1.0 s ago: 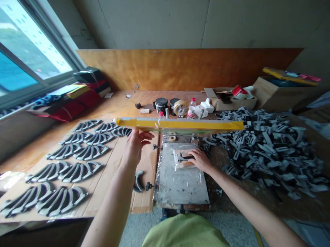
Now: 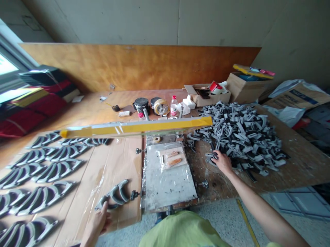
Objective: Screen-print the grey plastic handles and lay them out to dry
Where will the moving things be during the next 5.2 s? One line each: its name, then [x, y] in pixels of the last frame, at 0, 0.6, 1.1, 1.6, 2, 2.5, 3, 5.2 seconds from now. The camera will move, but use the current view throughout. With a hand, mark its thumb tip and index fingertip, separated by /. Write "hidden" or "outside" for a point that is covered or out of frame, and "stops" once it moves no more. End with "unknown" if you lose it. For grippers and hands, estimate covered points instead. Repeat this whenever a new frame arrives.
aluminium screen-printing frame with green mesh: [139, 128] [153, 125] [156, 126] [162, 154] [166, 174] [166, 173] [165, 174] [157, 128]
small squeegee: hidden hidden hidden [164, 130] [165, 140] [172, 152] [165, 140] hidden
grey plastic handle: [212, 158] [166, 158] [167, 159] hidden hidden hidden hidden hidden
left hand: [109, 201]/[108, 213] [114, 139]/[122, 140] [108, 133]/[120, 138] unknown
right hand: [213, 159]/[213, 153] [164, 155]/[164, 154] [164, 166]/[162, 155] unknown

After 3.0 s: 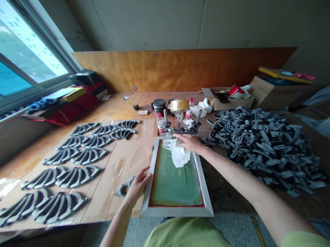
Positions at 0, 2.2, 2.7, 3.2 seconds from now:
aluminium screen-printing frame with green mesh: [177, 175] [174, 128] [177, 174] [178, 174]
small squeegee: [179, 141] hidden [180, 137] [186, 159]
left hand: [152, 173]/[151, 167] [131, 129]/[141, 138] [152, 180]/[149, 172] [152, 180]/[151, 175]
right hand: [181, 146]/[174, 136] [187, 163]/[183, 161] [183, 140]/[180, 134] [192, 158]/[187, 162]

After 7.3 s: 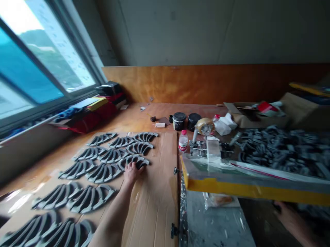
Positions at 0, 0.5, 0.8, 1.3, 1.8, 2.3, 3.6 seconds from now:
aluminium screen-printing frame with green mesh: [253, 180] [253, 180] [253, 180] [247, 168] [234, 236] [216, 218] [223, 165]
small squeegee: [213, 148] [213, 148] [213, 148] [213, 148] [213, 148] [222, 183] [308, 201]
bunch of grey plastic handles: [134, 162] [148, 170] stops
grey plastic handle: hidden [266, 200] [219, 191] [215, 192] hidden hidden [222, 194]
roll of tan packing tape: [205, 127] [205, 127] [205, 127] [205, 127] [213, 122] [218, 128] [217, 130]
left hand: [148, 166]/[143, 163] [157, 181]/[153, 178] [173, 187]/[170, 181] [178, 160]/[183, 169] [186, 214]/[184, 205] [184, 215]/[179, 203] [185, 167]/[187, 166]

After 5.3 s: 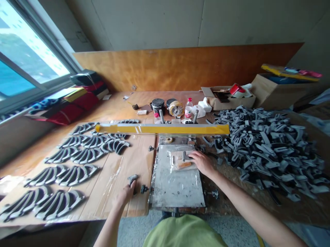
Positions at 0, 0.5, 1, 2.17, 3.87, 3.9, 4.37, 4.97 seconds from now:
aluminium screen-printing frame with green mesh: [163, 129] [170, 127] [173, 170] [174, 176] [164, 128] [164, 128] [164, 128] [170, 176]
grey plastic handle: [188, 156] [178, 159] hidden hidden hidden hidden [123, 189] [123, 189]
grey plastic handle: hidden hidden hidden hidden [216, 145] [217, 146] [180, 160] hidden
right hand: [194, 159]/[189, 156] [174, 169]/[171, 157] unknown

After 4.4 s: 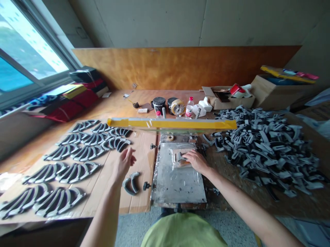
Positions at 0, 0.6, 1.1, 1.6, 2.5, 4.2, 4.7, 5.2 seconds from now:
aluminium screen-printing frame with green mesh: [173, 125] [173, 172] [174, 171] [174, 172] [174, 126] [163, 126] stops
small squeegee: [178, 131] [178, 131] [177, 153] [176, 161] hidden [179, 123] stops
grey plastic handle: [182, 157] hidden hidden hidden [183, 157] hidden hidden [165, 185]
white wiping cloth: [199, 110] [199, 110] [199, 110] [199, 110] [199, 110] [199, 110] [202, 120] [222, 143]
left hand: [133, 148]/[135, 153] [143, 169]/[146, 165] [150, 175]/[150, 171] [150, 175]/[150, 171] [132, 131]/[141, 130] unknown
right hand: [187, 159]/[182, 158] [197, 139]/[193, 133] [184, 153]/[181, 155] [183, 160]/[180, 162] [188, 159]/[187, 154] [193, 120]/[194, 119] [205, 117]/[206, 119] [225, 139]/[224, 139]

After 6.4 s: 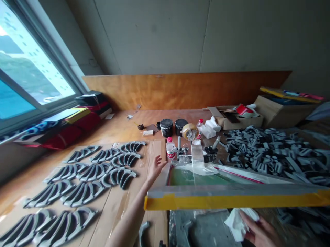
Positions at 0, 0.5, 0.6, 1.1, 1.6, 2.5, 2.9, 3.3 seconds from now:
white wiping cloth: [239, 222] [251, 235] [249, 226] [244, 220] [254, 224] [243, 229] [241, 238] outside
clear plastic bottle with red cap: [171, 150] [179, 178] [182, 188] [197, 242] [225, 235] [166, 229] hidden hidden
right hand: [242, 213]/[240, 210] [258, 235]/[254, 228] [256, 226]/[250, 219] [246, 219]/[235, 210] [256, 223]/[241, 217] [252, 222]/[247, 217] [251, 238]/[249, 233] outside

